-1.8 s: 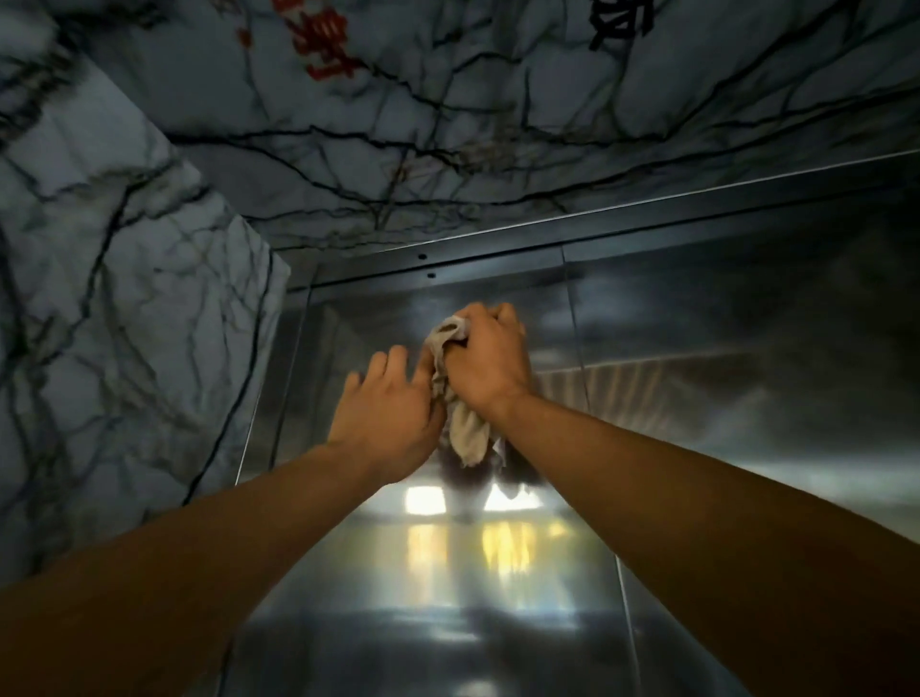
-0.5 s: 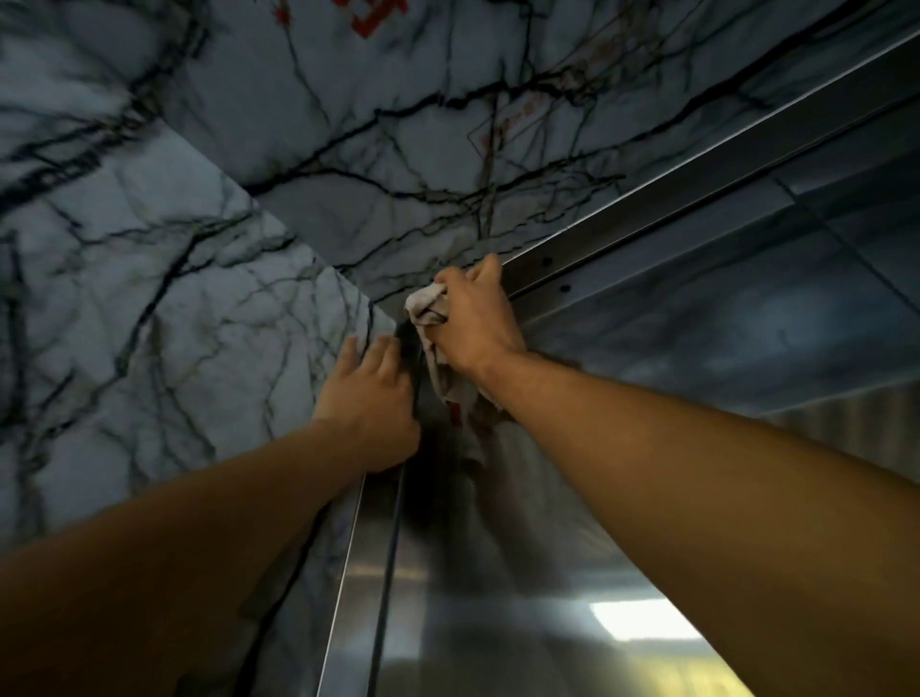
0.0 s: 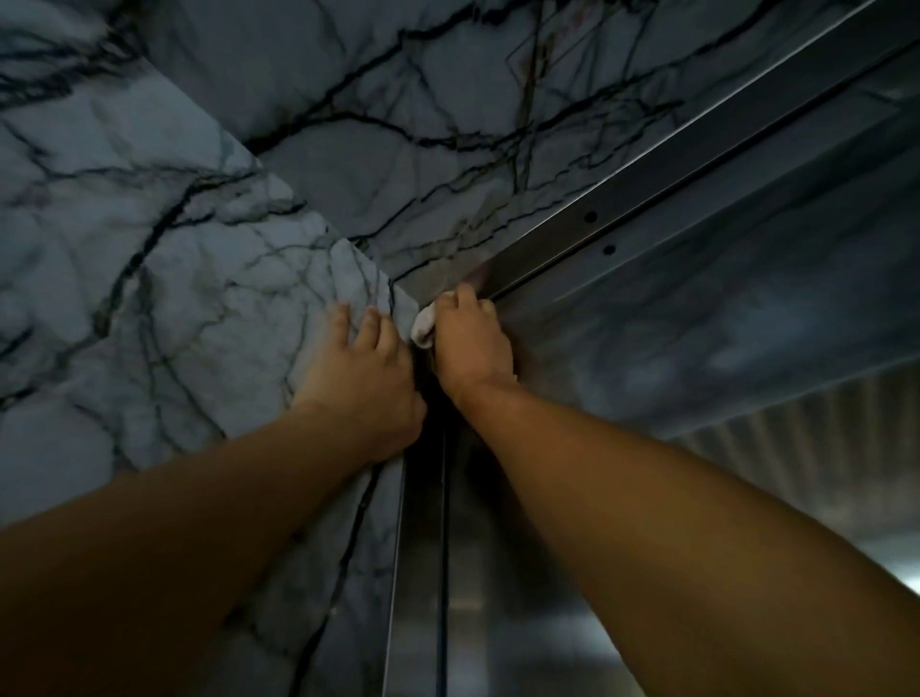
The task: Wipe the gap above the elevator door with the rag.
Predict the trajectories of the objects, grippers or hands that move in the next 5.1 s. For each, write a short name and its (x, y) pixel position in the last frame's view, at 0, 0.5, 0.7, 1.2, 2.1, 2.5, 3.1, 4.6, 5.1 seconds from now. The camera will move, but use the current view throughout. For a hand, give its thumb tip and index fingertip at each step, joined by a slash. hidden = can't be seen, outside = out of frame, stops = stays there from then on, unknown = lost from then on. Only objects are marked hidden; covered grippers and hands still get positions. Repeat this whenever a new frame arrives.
off-white rag with red loop: (424, 328) (420, 318) (423, 322) (453, 324) (515, 299) (561, 273) (616, 241) (861, 81) outside
left hand: (422, 388)/(399, 320) (439, 382)/(410, 313) (438, 386)/(408, 311) (441, 388)/(405, 320) (450, 371)/(397, 321) (583, 323)/(518, 327) (650, 281)/(590, 312) outside/(870, 149) outside
right hand: (448, 329)/(443, 302) (438, 328)/(440, 304) (442, 353)/(441, 310) (470, 332)/(462, 298) (528, 281)/(520, 261) (577, 254)/(564, 232) (631, 219)/(616, 192) (897, 48)/(869, 28) outside

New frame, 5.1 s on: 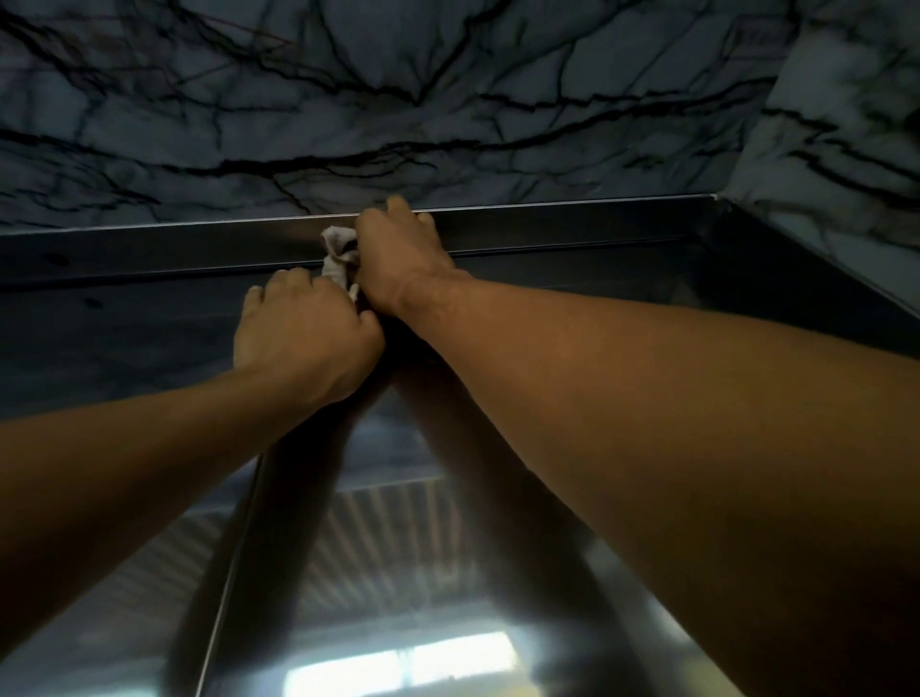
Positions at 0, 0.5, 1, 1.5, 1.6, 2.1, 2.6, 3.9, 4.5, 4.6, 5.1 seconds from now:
off-white rag with red loop: (339, 259) (414, 265) (484, 251) (519, 251) (520, 245) (579, 239) (598, 248) (642, 247) (615, 253) (555, 250) (328, 283)
left hand: (364, 309)/(325, 312) (440, 302)/(365, 291) (515, 307)/(462, 286) (554, 298)/(496, 283) (557, 298)/(504, 276) (610, 286)/(556, 268) (634, 274)/(557, 258) (644, 281)/(559, 262) (562, 310)/(511, 298) (489, 306)/(443, 299) (233, 361)/(239, 323)
right hand: (358, 252)/(360, 229) (432, 253)/(433, 227) (499, 252)/(497, 232) (536, 251)/(533, 230) (534, 252)/(533, 230) (593, 251)/(587, 227) (622, 251)/(613, 227) (661, 256)/(669, 235) (650, 241)/(662, 210) (581, 242)/(597, 212) (346, 267)/(352, 237)

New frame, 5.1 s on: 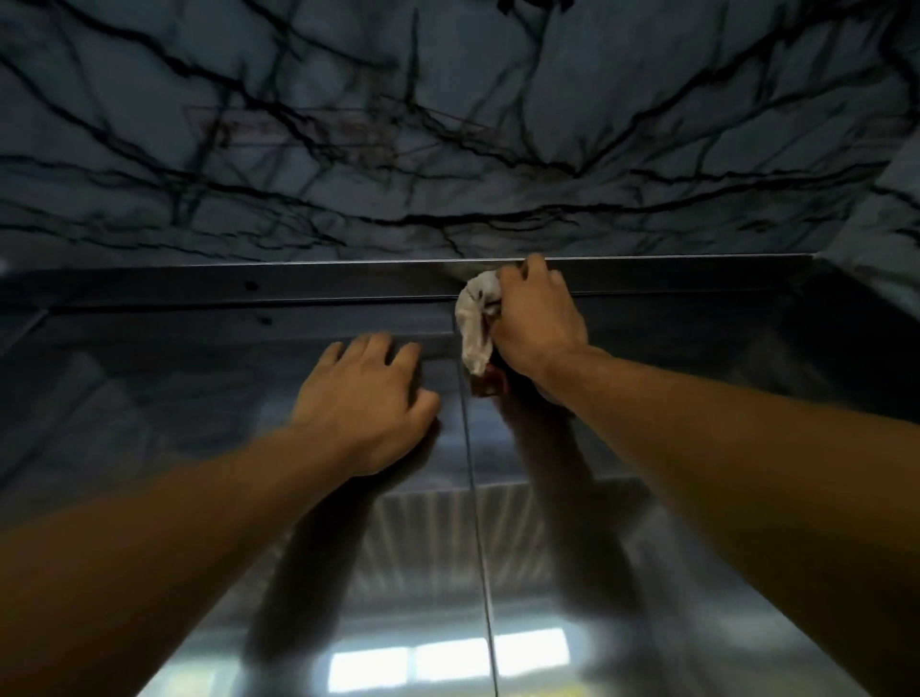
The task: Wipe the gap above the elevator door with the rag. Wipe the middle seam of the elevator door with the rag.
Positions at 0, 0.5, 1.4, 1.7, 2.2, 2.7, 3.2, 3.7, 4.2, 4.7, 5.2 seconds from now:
off-white rag with red loop: (479, 316) (445, 309) (437, 347) (442, 376) (454, 453) (469, 581) outside outside outside hidden hidden
left hand: (432, 385)/(414, 348) (407, 371)/(393, 337) (393, 412)/(373, 362) (384, 454)/(364, 391) (391, 587)/(359, 482) outside outside unknown
right hand: (498, 304)/(502, 277) (424, 297)/(468, 280) (431, 338)/(459, 307) (444, 364)/(462, 331) (464, 440)/(472, 396) (495, 566)/(498, 502) outside/(517, 647) outside outside unknown

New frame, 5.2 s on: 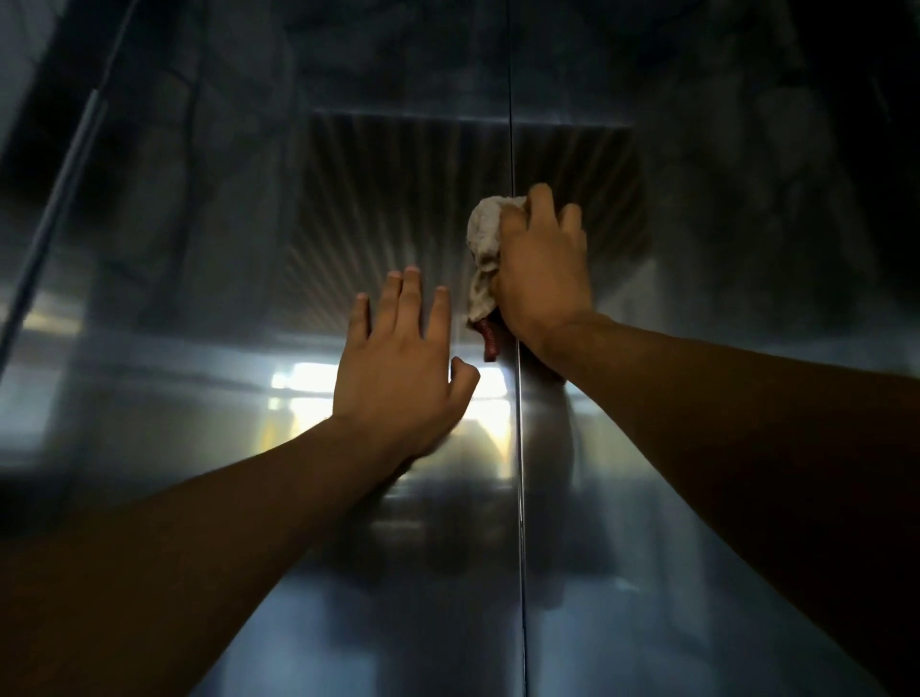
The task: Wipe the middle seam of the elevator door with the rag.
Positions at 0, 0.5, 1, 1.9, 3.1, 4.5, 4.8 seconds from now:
off-white rag with red loop: (484, 253) (482, 359) (482, 467) (488, 632) outside outside outside
left hand: (460, 356)/(438, 287) (458, 485)/(433, 394) (452, 603)/(423, 492) outside outside outside outside
right hand: (507, 245)/(509, 210) (510, 359)/(512, 319) (516, 475)/(519, 423) (522, 647)/(529, 580) outside outside outside

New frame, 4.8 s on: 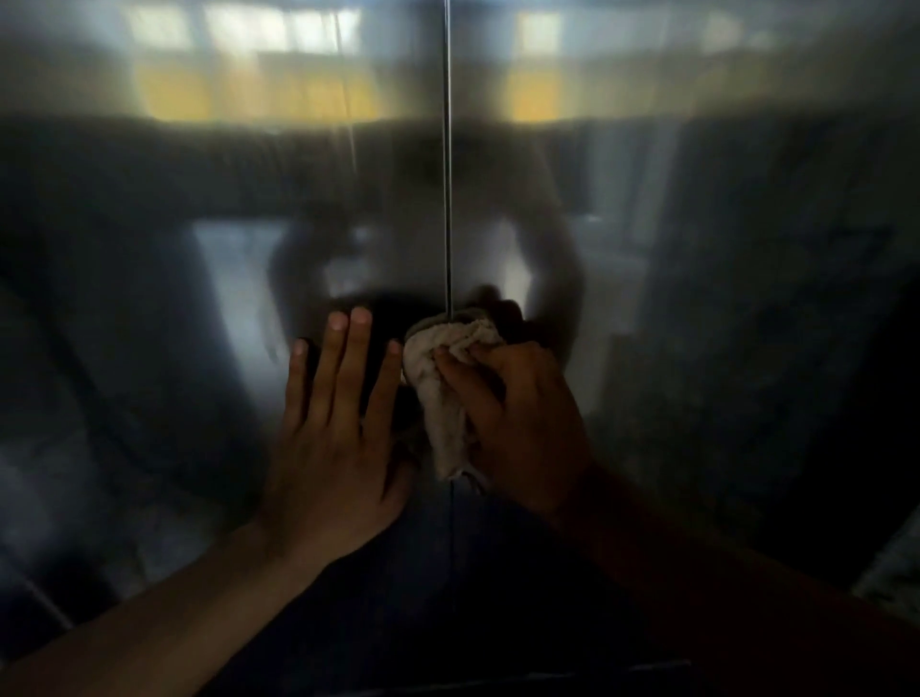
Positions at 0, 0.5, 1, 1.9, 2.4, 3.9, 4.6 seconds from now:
off-white rag with red loop: (443, 388) (445, 515) (441, 591) outside (507, 373) hidden hidden
left hand: (407, 430)/(386, 337) (411, 532)/(408, 452) (418, 608)/(410, 534) outside/(344, 673) (308, 385)/(317, 303) unknown
right hand: (458, 388)/(453, 339) (444, 494)/(450, 477) (431, 568)/(442, 548) outside/(452, 686) (525, 397)/(494, 302) unknown

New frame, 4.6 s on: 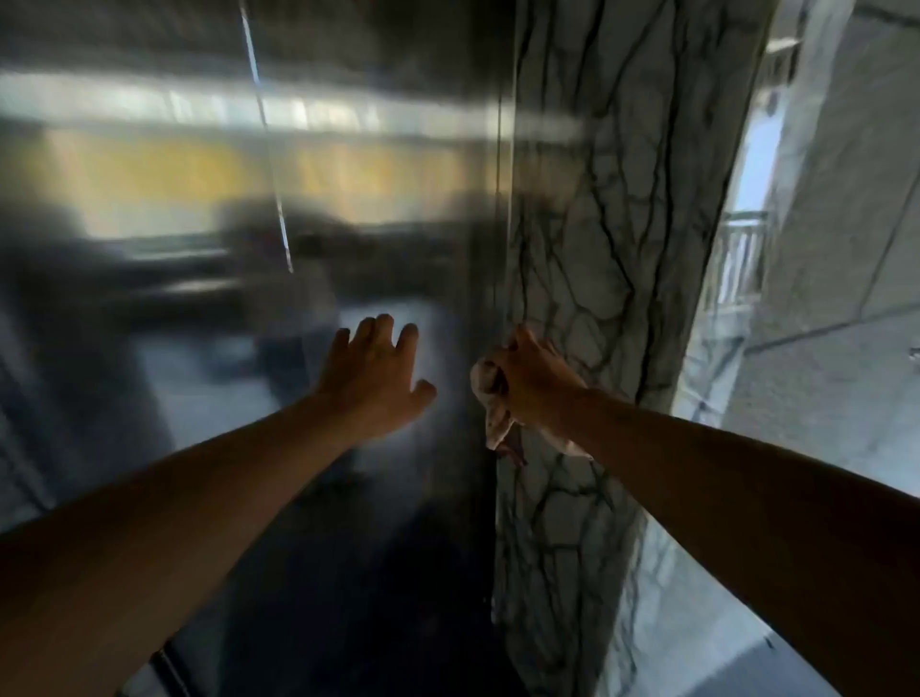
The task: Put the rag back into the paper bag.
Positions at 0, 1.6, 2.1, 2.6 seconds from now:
off-white rag with red loop: (493, 400) outside hidden hidden
left hand: (433, 379)/(409, 322) outside outside outside
right hand: (497, 387)/(485, 376) outside unknown

